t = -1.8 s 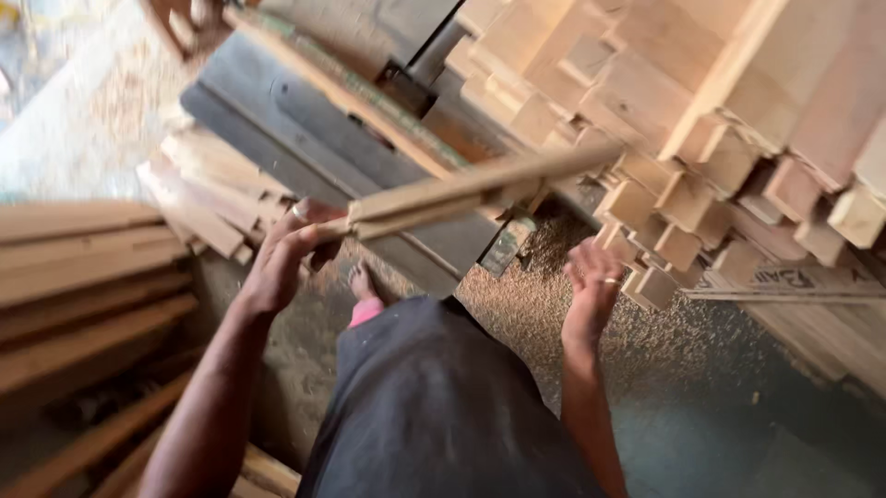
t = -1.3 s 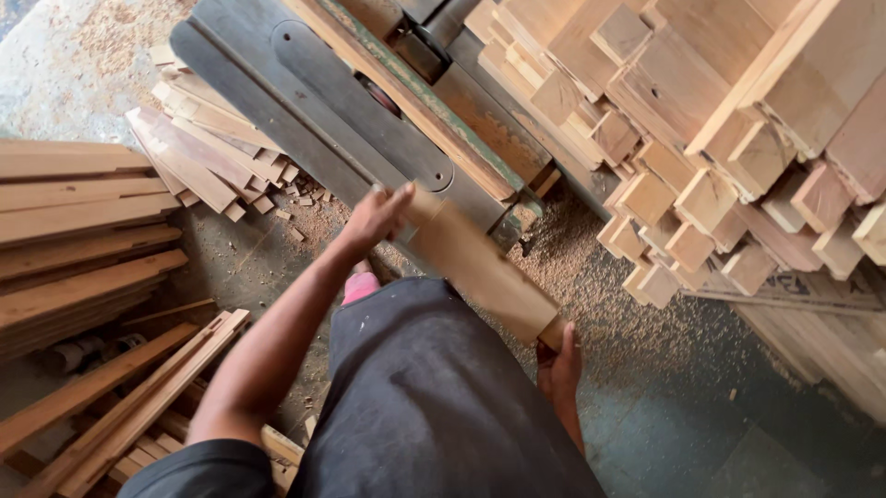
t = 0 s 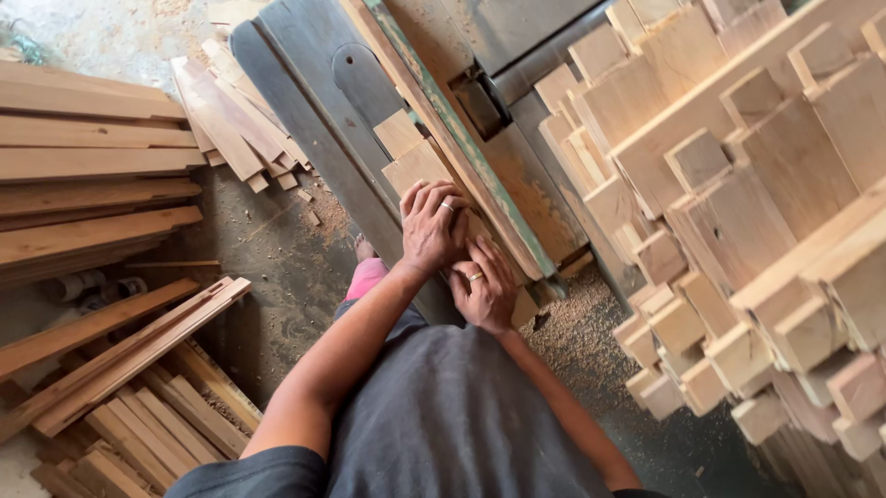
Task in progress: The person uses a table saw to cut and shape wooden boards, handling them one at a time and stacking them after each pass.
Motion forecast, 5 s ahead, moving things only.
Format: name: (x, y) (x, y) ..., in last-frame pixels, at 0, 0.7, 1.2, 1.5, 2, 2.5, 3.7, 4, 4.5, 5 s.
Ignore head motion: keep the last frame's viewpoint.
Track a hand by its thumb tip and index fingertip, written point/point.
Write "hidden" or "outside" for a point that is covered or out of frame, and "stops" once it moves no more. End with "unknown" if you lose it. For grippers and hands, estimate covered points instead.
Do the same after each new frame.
short wooden board with tenons: (450, 214) (420, 131) (386, 61) (365, 29) (338, 9) (326, 37) (477, 237) (438, 177) (325, 22) outside
left hand: (466, 211)/(465, 203) (434, 153)/(433, 144) (397, 103)/(396, 95) (379, 78)/(377, 71) (361, 53)/(360, 46) (349, 46)/(350, 33) (488, 223)/(472, 227) (452, 179)/(436, 186) (365, 44)/(350, 54) outside
right hand: (454, 269)/(459, 264) (423, 212)/(426, 212) (386, 162)/(391, 163) (368, 136)/(372, 138) (351, 115)/(354, 115) (337, 120)/(343, 109) (461, 277)/(471, 271) (428, 235)/(439, 230) (340, 106)/(351, 102) (276, 23)/(288, 16)

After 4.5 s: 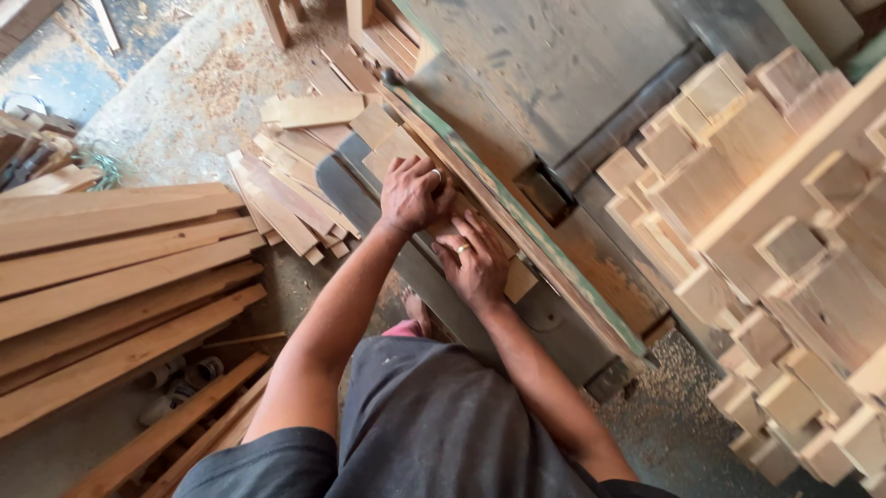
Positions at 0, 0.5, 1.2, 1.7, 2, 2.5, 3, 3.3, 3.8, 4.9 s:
short wooden board with tenons: (436, 198) (351, 102) (334, 301) (273, 171) (273, 171) hidden hidden hidden hidden hidden
short pale wooden board with tenons: outside outside outside outside outside outside outside outside outside (643, 363)
left hand: (450, 180)/(436, 191) (351, 78)/(303, 61) (326, 260)/(326, 260) (363, 217)/(356, 225) (413, 273)/(403, 276) (416, 163)/(417, 149) outside outside (771, 419)/(780, 396) (652, 366)/(662, 353)
right hand: (435, 245)/(443, 238) (360, 169)/(369, 158) (382, 250)/(377, 240) (460, 288)/(457, 276) (467, 300)/(465, 288) (587, 333)/(585, 324) (731, 440)/(727, 425) (748, 449)/(742, 434) (806, 447)/(782, 401) (716, 431)/(714, 413)

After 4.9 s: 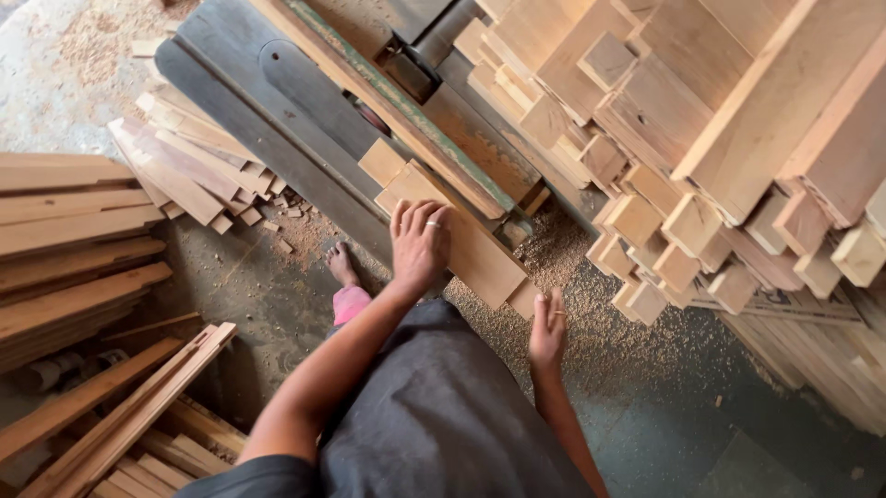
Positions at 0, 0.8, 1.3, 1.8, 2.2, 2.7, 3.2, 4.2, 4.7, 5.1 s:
short pale wooden board with tenons: (451, 232) (403, 177) (367, 150) (329, 102) (294, 65) (248, 20) (226, 11) (429, 211) (387, 151) (322, 95)
left hand: (445, 223)/(445, 204) (413, 164)/(406, 153) (381, 136)/(373, 127) (342, 97)/(336, 91) (312, 68)/(305, 60) (267, 27)/(262, 20) (239, 7)/outside (438, 209)/(432, 197) (395, 148)/(387, 141) (339, 103)/(329, 96)
right hand: (539, 297)/(545, 288) (419, 228)/(422, 218) (387, 205)/(389, 196) (352, 168)/(353, 158) (315, 129)/(317, 122) (273, 93)/(276, 88) (249, 80)/(252, 74) (434, 264)/(443, 258) (391, 209)/(398, 203) (333, 161)/(340, 156)

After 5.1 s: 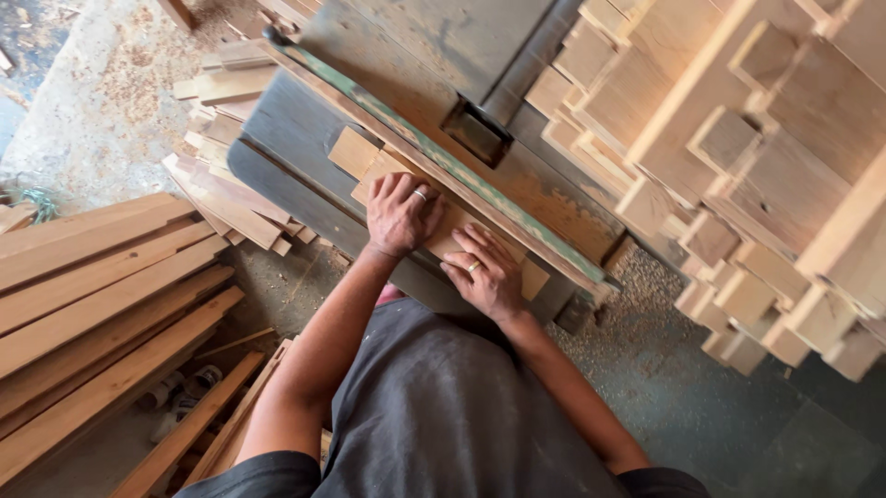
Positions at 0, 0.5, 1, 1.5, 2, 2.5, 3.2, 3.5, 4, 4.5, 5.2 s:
short pale wooden board with tenons: (438, 214) (348, 155) (290, 109) (238, 138) (232, 218) (206, 289) (552, 322) (563, 291) (518, 262) (472, 235) (400, 187)
left hand: (443, 196)/(432, 192) (351, 136)/(343, 131) (245, 77)/(201, 67) (182, 112)/(211, 88) (148, 157)/(172, 112) (184, 171)/(213, 135) (520, 311)/(513, 334) (551, 295)/(548, 318) (513, 258)/(514, 280) (495, 240)/(470, 255) (430, 192)/(420, 212)
right hand: (444, 263)/(451, 256) (360, 210)/(364, 202) (300, 168)/(305, 162) (355, 331)/(358, 331) (332, 405)/(339, 371) (327, 478)/(338, 391) (637, 377)/(621, 370) (656, 337)/(651, 349) (541, 306)/(539, 293) (516, 288)/(509, 271) (455, 257)/(451, 241)

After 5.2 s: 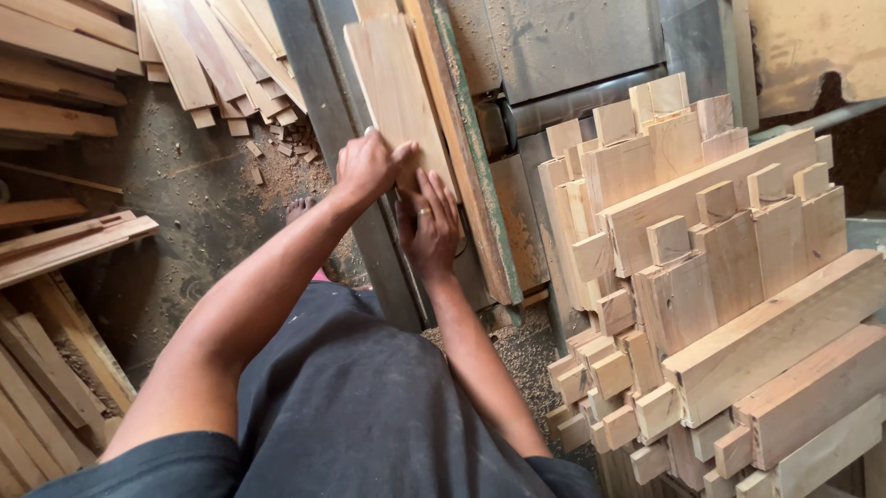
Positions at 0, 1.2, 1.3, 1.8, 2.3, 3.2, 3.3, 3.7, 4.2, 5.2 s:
short pale wooden board with tenons: (401, 118) (369, 73) (369, 60) outside outside outside outside hidden hidden hidden
long wooden board with tenons: (775, 332) (775, 332) (775, 332) (775, 332) (775, 332) (775, 332) (775, 332) (775, 332) (775, 332) (498, 442)
left hand: (413, 149)/(387, 161) (406, 165)/(388, 114) (401, 149)/(386, 98) (376, 60)/(367, 4) outside (293, 29)/(274, 46) (319, 47)/(300, 63) (304, 10)/outside (664, 398)/(634, 383) (311, 393)/(319, 393)
right hand: (404, 202)/(407, 190) (472, 170)/(485, 153) (474, 168)/(487, 151) (481, 189)/(489, 176) (496, 213)/(499, 202) (528, 261)/(531, 250) (517, 264)/(522, 253) (504, 324)/(508, 314) (579, 443)/(579, 421) (657, 494)/(653, 448)

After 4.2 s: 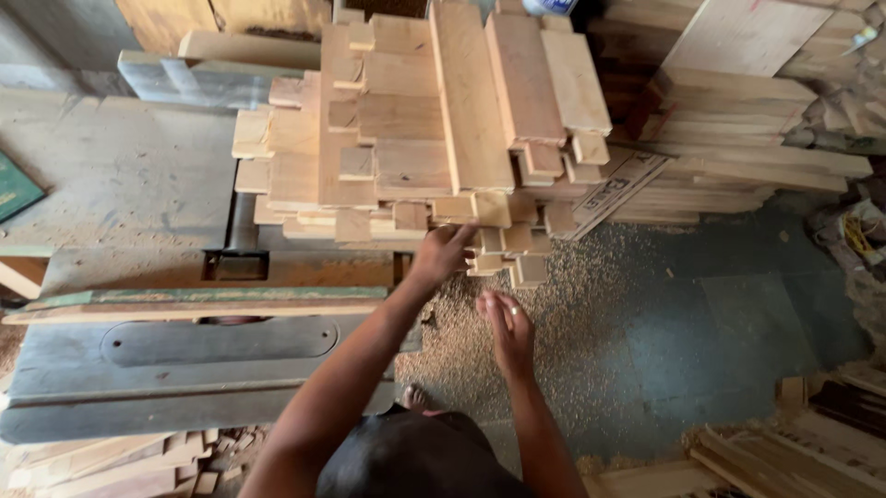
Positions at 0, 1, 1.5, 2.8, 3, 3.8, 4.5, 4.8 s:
long wooden board with tenons: (472, 97) (476, 376) (475, 394) (344, 342) (336, 340) (292, 345) (238, 348) (208, 342)
left hand: (468, 224)/(467, 237) outside (309, 428)/(353, 448) (290, 331)/(264, 334) (274, 331)/(249, 336) (223, 338)/(195, 342) (204, 333)/(181, 335) (173, 331)/(151, 333)
right hand: (495, 303)/(488, 293) (560, 244)/(520, 238) (610, 350)/(584, 341) (462, 322)/(468, 336) (453, 322)/(457, 336) (416, 332)/(442, 345) (302, 368)/(309, 364) (268, 365)/(269, 357)

